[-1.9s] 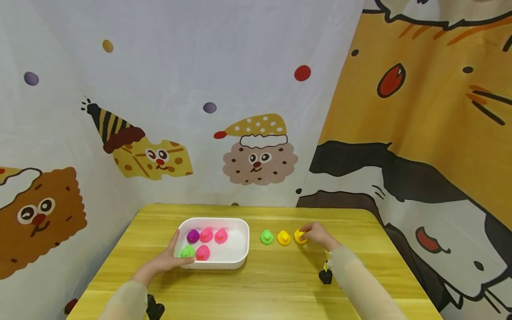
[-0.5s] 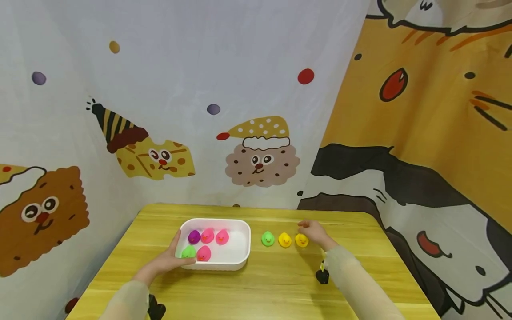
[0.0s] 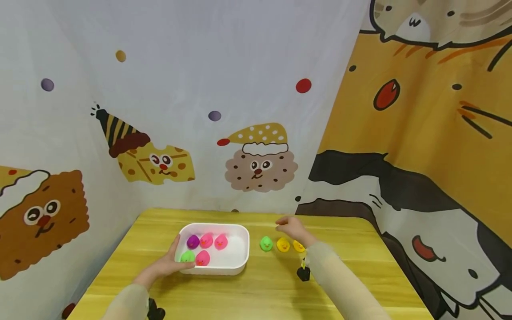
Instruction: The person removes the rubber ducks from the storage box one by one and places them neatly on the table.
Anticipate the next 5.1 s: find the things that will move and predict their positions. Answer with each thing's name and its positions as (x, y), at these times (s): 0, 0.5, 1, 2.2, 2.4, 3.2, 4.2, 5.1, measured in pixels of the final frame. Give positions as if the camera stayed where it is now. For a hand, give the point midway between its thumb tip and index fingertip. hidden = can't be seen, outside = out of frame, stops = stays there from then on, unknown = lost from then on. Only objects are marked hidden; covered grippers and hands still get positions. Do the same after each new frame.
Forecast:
right hand: (276, 227) (255, 225) (240, 228) (224, 235) (223, 237) (220, 242) (219, 245) (222, 239)

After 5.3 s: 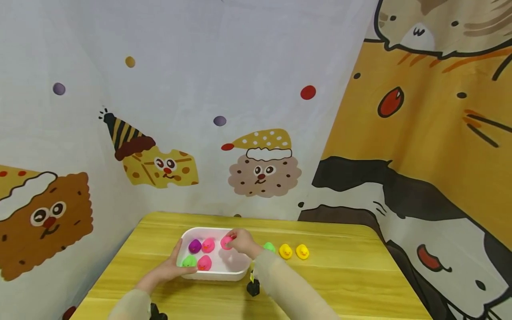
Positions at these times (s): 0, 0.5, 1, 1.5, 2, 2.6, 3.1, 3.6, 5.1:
pink rubber duck: (226, 243) (227, 242) (231, 241) (240, 238) (255, 232) (286, 228) (311, 231) (319, 239) (321, 251)
right hand: (226, 244) (226, 244) (231, 243) (241, 240) (257, 232) (289, 228) (314, 230) (323, 239) (324, 251)

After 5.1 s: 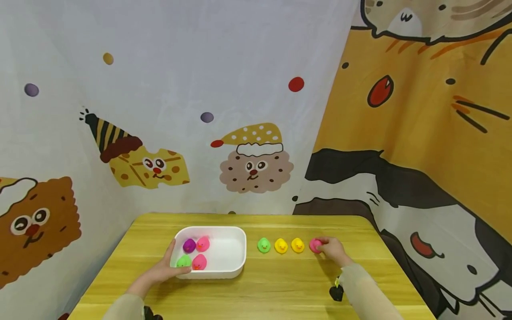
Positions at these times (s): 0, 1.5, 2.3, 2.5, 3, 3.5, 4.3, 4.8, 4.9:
right hand: (319, 245) (263, 221) (230, 225) (223, 229) (212, 245) (202, 255) (196, 261) stops

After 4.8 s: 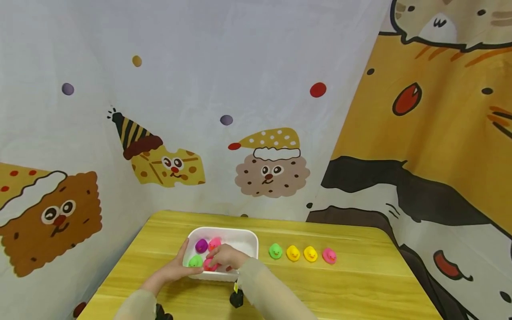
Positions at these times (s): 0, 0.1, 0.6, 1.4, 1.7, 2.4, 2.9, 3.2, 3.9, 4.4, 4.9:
pink rubber duck: (210, 265) (209, 265) (209, 265) (211, 261) (214, 258) (226, 251) (233, 247) (237, 247) (246, 246) (254, 244) (263, 245)
right hand: (207, 265) (207, 265) (208, 267) (209, 262) (212, 259) (225, 251) (233, 248) (236, 248) (245, 246) (253, 243) (262, 244)

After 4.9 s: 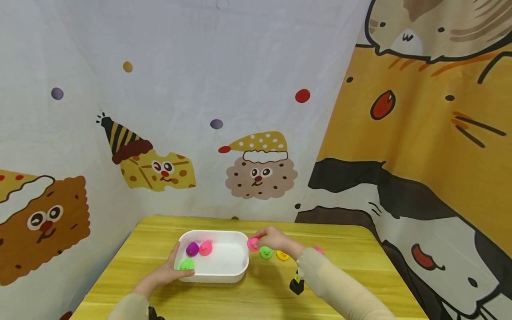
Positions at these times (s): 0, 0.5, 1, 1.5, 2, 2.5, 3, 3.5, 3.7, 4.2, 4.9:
pink rubber duck: (254, 244) (259, 250) (264, 256) (268, 261) (268, 266) stops
right hand: (253, 243) (259, 250) (265, 256) (269, 262) (269, 266) (269, 268) (266, 270) (266, 272) (266, 272) (268, 267) (252, 240)

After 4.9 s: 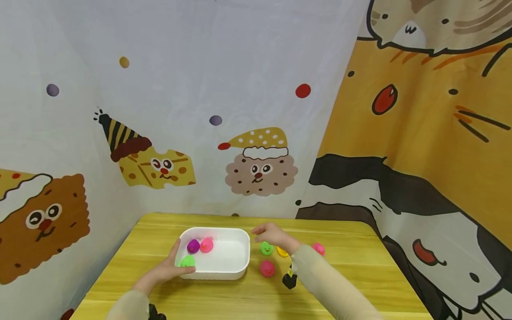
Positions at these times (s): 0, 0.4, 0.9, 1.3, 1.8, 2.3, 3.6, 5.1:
pink rubber duck: (206, 244) (206, 244) (206, 244) (206, 244) (206, 245) (204, 246) (214, 251) (237, 238)
right hand: (253, 238) (237, 235) (220, 234) (211, 236) (206, 243) (203, 246) (214, 250) (236, 239)

